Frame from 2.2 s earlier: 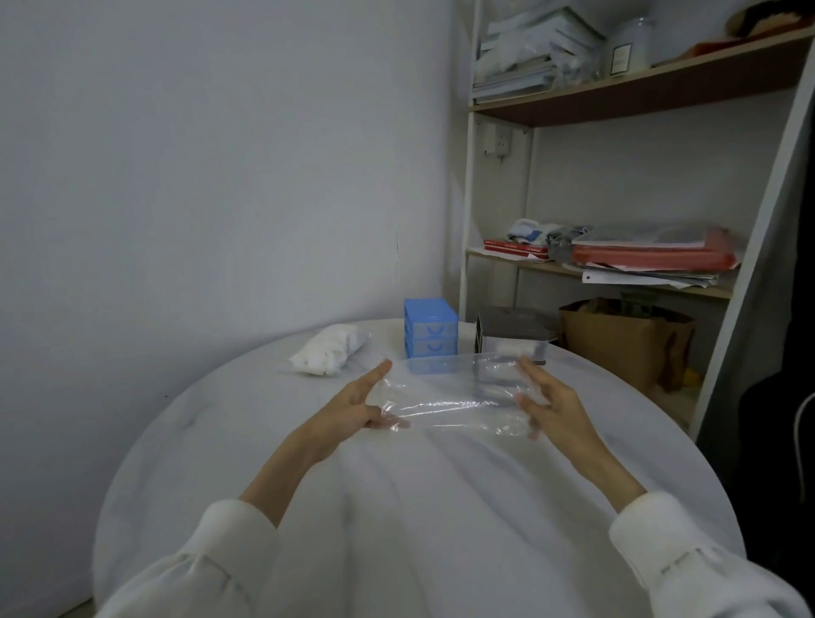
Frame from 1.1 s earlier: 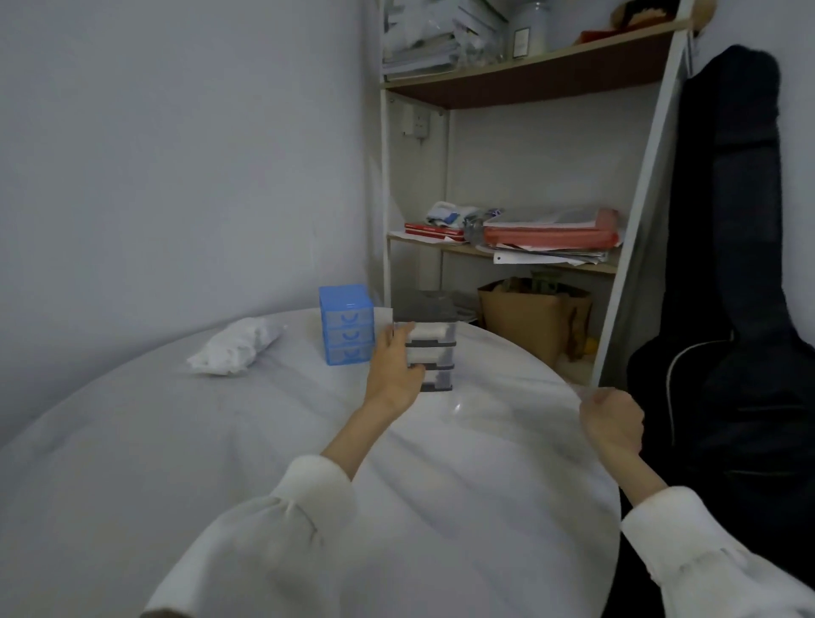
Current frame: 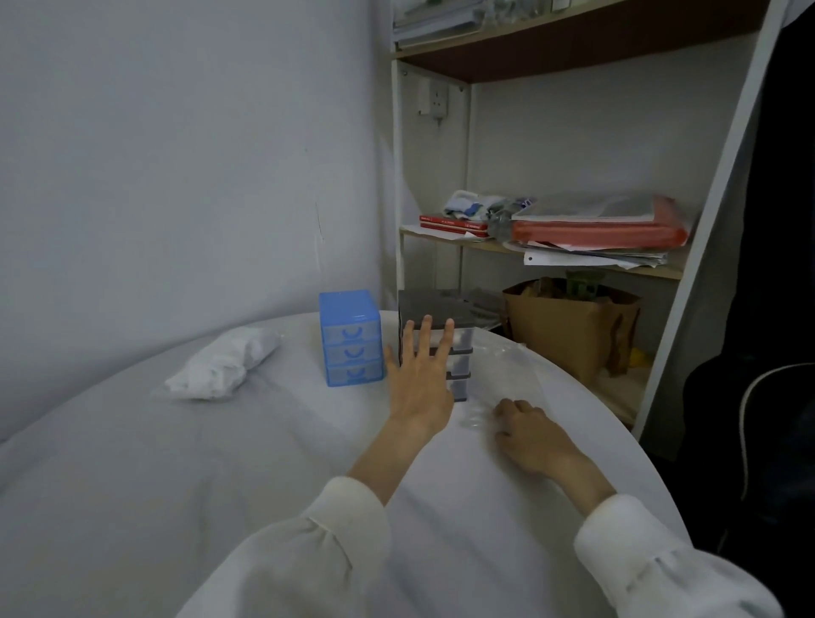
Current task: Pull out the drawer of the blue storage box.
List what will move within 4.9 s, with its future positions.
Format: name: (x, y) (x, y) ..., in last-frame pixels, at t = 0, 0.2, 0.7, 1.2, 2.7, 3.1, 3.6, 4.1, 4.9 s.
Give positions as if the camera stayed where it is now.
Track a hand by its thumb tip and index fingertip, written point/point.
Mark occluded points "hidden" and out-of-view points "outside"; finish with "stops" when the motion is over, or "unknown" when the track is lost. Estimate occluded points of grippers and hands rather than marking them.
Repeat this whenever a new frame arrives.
blue storage box: (352, 336) (352, 336) (358, 329) (358, 350) (339, 385) (337, 381) (339, 388) (323, 393) (321, 386)
clear drawer with blue handle: (353, 333) (353, 333) (353, 333) (353, 333) (334, 415) (357, 467) (421, 492) hidden hidden
clear drawer with blue handle: (354, 353) (354, 353) (354, 353) (354, 353) (354, 353) (354, 353) (354, 353) (335, 428) (334, 462)
left hand: (441, 378)/(446, 313) (434, 368)/(439, 307) (353, 326)/(351, 294) (342, 340)/(353, 317) (325, 376)/(337, 357) (316, 376)/(328, 351) (311, 378)/(326, 352) (306, 389)/(319, 365) (301, 376)/(313, 354)
right hand: (499, 427)/(496, 407) (490, 420)/(490, 398) (436, 405)/(426, 389) (411, 407)/(402, 382) (339, 434)/(365, 429) (378, 491)/(400, 487) (439, 506)/(452, 510) (341, 447)/(333, 410) (340, 494)/(330, 483)

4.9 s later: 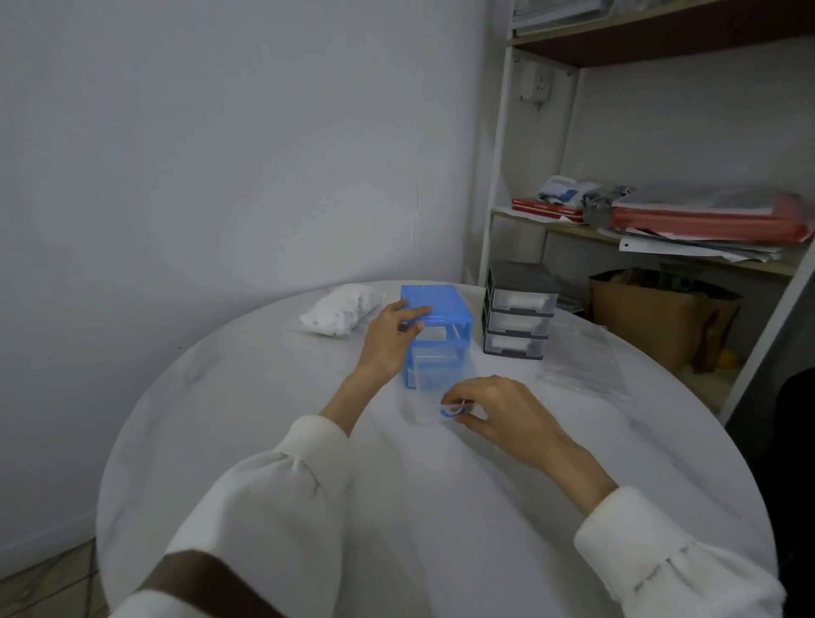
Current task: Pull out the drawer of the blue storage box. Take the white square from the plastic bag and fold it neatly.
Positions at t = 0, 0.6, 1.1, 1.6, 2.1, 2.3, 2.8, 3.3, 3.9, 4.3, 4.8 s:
blue storage box: (437, 329) (425, 328) (396, 332) (394, 330) (396, 330) (396, 331) (414, 325) (428, 322) (449, 314) (455, 308) (458, 311)
clear drawer with blue handle: (442, 390) (468, 415) stops
clear drawer with blue handle: (436, 380) (436, 380) (436, 380) (381, 368) (382, 375) (381, 379) (399, 388) (403, 402) stops
left hand: (418, 320)/(427, 305) (404, 312)/(414, 299) (344, 356)/(339, 338) (380, 386)/(391, 365) (391, 378)/(389, 385) (395, 384)/(395, 382) (405, 398)/(417, 397) (408, 418)/(420, 411) (427, 298)/(418, 287) (426, 294)/(428, 297) (298, 303)/(311, 295)
right hand: (451, 411)/(442, 401) (469, 442)/(464, 424) (439, 352)/(423, 319) (413, 351)/(401, 299) (416, 353)/(401, 299) (414, 353)/(401, 300) (451, 324)/(422, 286) (463, 324)/(435, 284) (481, 321)/(455, 281) (472, 313)/(454, 271) (354, 321)/(364, 313)

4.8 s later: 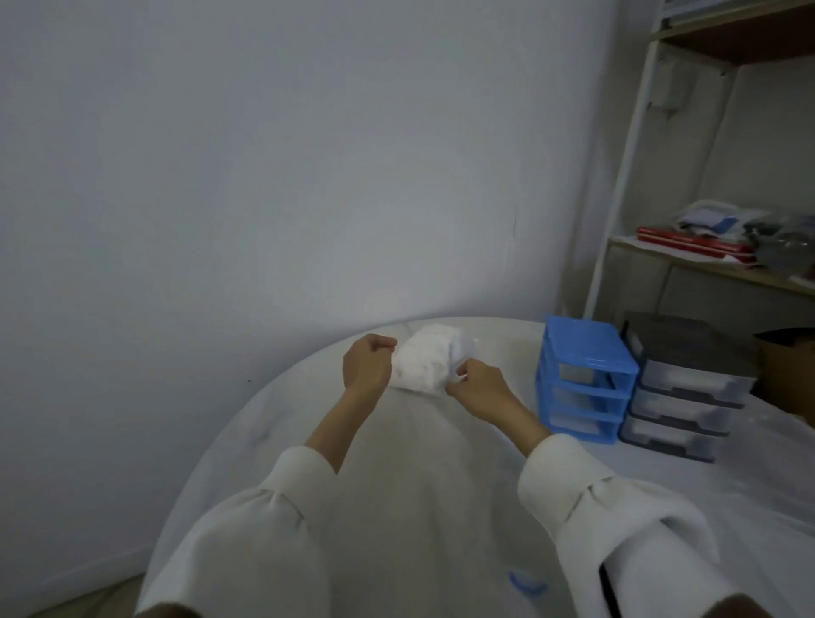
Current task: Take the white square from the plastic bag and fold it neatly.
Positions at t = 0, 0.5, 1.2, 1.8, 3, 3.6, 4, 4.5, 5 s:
plastic bag of white squares: (428, 358) (422, 358) (412, 433) (396, 512) (404, 496) (403, 495) (404, 499) (400, 494) (388, 510)
left hand: (380, 354)/(395, 343) (396, 359)/(394, 349) (405, 464)/(388, 448) (467, 609)/(442, 564) (443, 579)/(441, 602) (445, 594)/outside (444, 603)/outside (411, 573)/outside (335, 535)/(328, 590)
right hand: (446, 382)/(456, 369) (432, 368)/(441, 372) (466, 452)/(478, 444) (465, 567)/(453, 565) (451, 570)/(425, 601) (448, 584)/outside (447, 585)/outside (448, 597)/outside (454, 604)/outside

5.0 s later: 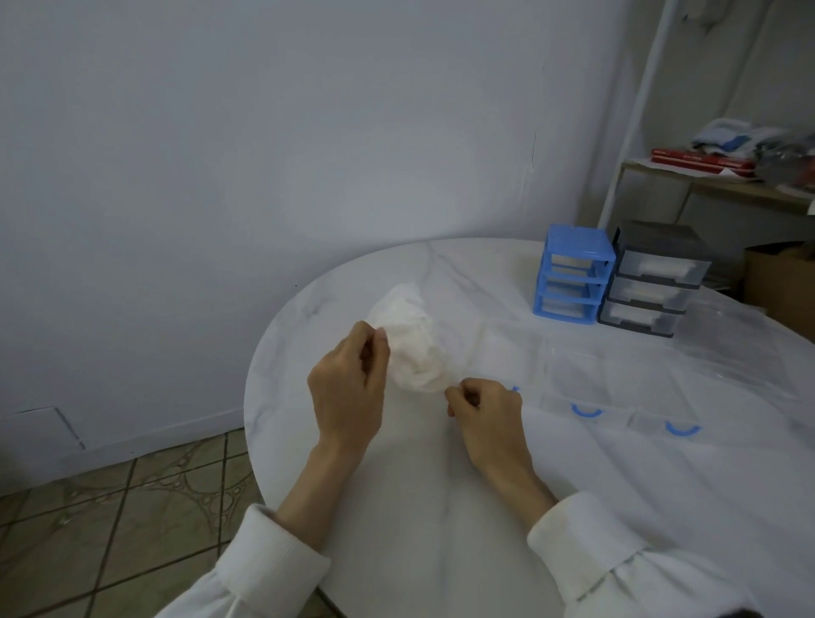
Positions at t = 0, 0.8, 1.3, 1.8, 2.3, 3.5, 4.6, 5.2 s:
plastic bag of white squares: (410, 340) (429, 344) (430, 348) (422, 350) (419, 350) (390, 356) stops
bunch of loose white squares: hidden hidden hidden (453, 372) (455, 392) (532, 448) (635, 489) (635, 489)
folded white square: hidden hidden hidden hidden hidden hidden (552, 411) (586, 374)
left hand: (375, 328)/(371, 360) (452, 409)/(435, 309) (435, 377)/(414, 316) (432, 382)/(427, 323) (429, 379)/(423, 325) (387, 393)/(421, 343) (461, 441)/(529, 370) (579, 360)/(582, 343)
right hand: (452, 390)/(459, 419) (498, 364)/(484, 354) (472, 354)/(479, 325) (457, 373)/(452, 357) (457, 379)/(432, 364) (524, 460)/(519, 447) (564, 399)/(558, 400) (587, 367)/(601, 334)

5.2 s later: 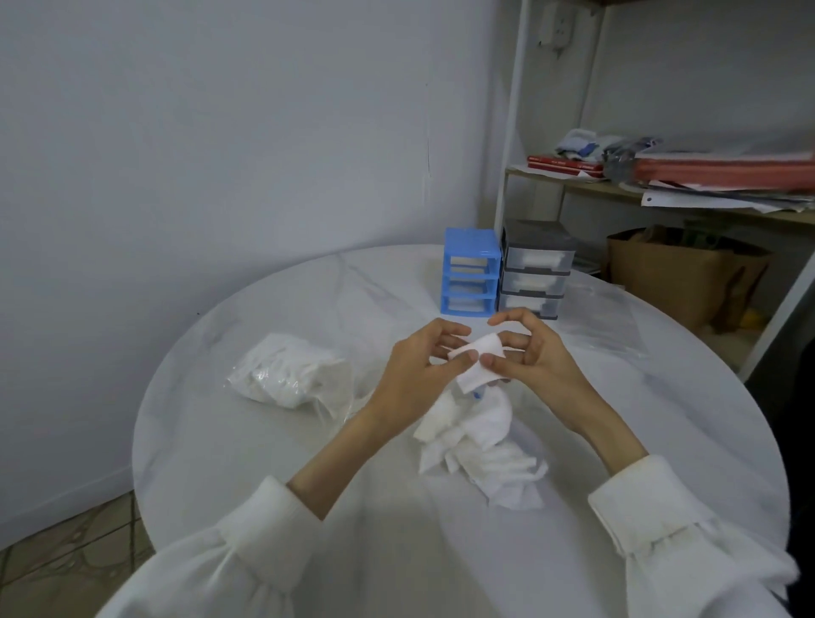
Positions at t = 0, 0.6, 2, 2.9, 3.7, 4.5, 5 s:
bunch of loose white squares: (481, 449) (481, 449) (481, 449) (481, 449) (481, 449) (504, 473) (507, 473)
folded white square: (478, 362) (440, 361) (492, 382) (485, 389) (474, 383) (431, 359) (432, 362)
left hand: (470, 350)/(471, 334) (422, 362)/(434, 368) (458, 382)/(483, 364) (459, 374)/(485, 369) (460, 377)/(472, 387) (427, 369)/(436, 352) (426, 374)/(437, 355)
right hand: (477, 356)/(485, 324) (487, 410)/(462, 380) (498, 359)/(500, 329) (484, 365)/(496, 361) (478, 373)/(478, 366) (463, 438)/(449, 421) (472, 382)/(474, 385)

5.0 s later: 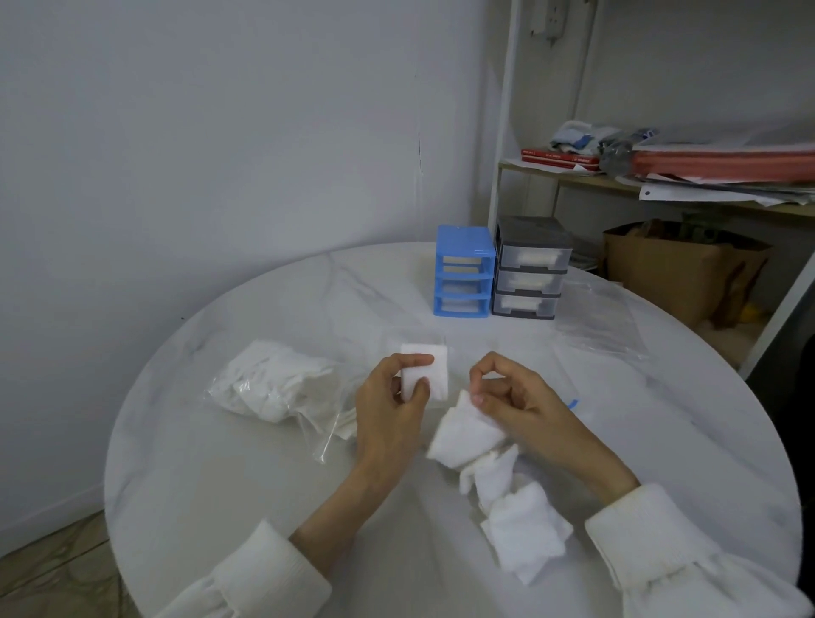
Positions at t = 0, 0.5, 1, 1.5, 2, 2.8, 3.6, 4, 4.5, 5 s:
bunch of loose white squares: (506, 497) (518, 516) (517, 513) (517, 513) (517, 513) (521, 525) (523, 504) stops
folded white square: (424, 371) (438, 367) (458, 373) (460, 372) (465, 382) (429, 366) (440, 365) (450, 383) (438, 382) (448, 377)
left hand: (419, 383)/(429, 363) (440, 387)/(449, 359) (432, 374)/(456, 357) (445, 373)/(457, 358) (462, 387)/(448, 334) (408, 380)/(437, 369) (429, 381)/(448, 358) (435, 372)/(463, 368) (431, 355)/(443, 369) (458, 394)/(459, 376)
right hand: (467, 393)/(469, 397) (475, 383)/(470, 350) (476, 376)/(480, 324) (474, 374)/(471, 338) (472, 378)/(472, 341) (483, 503)/(445, 457) (498, 357)/(502, 355) (495, 352)/(508, 358) (485, 362)/(485, 370) (485, 367)/(482, 380)

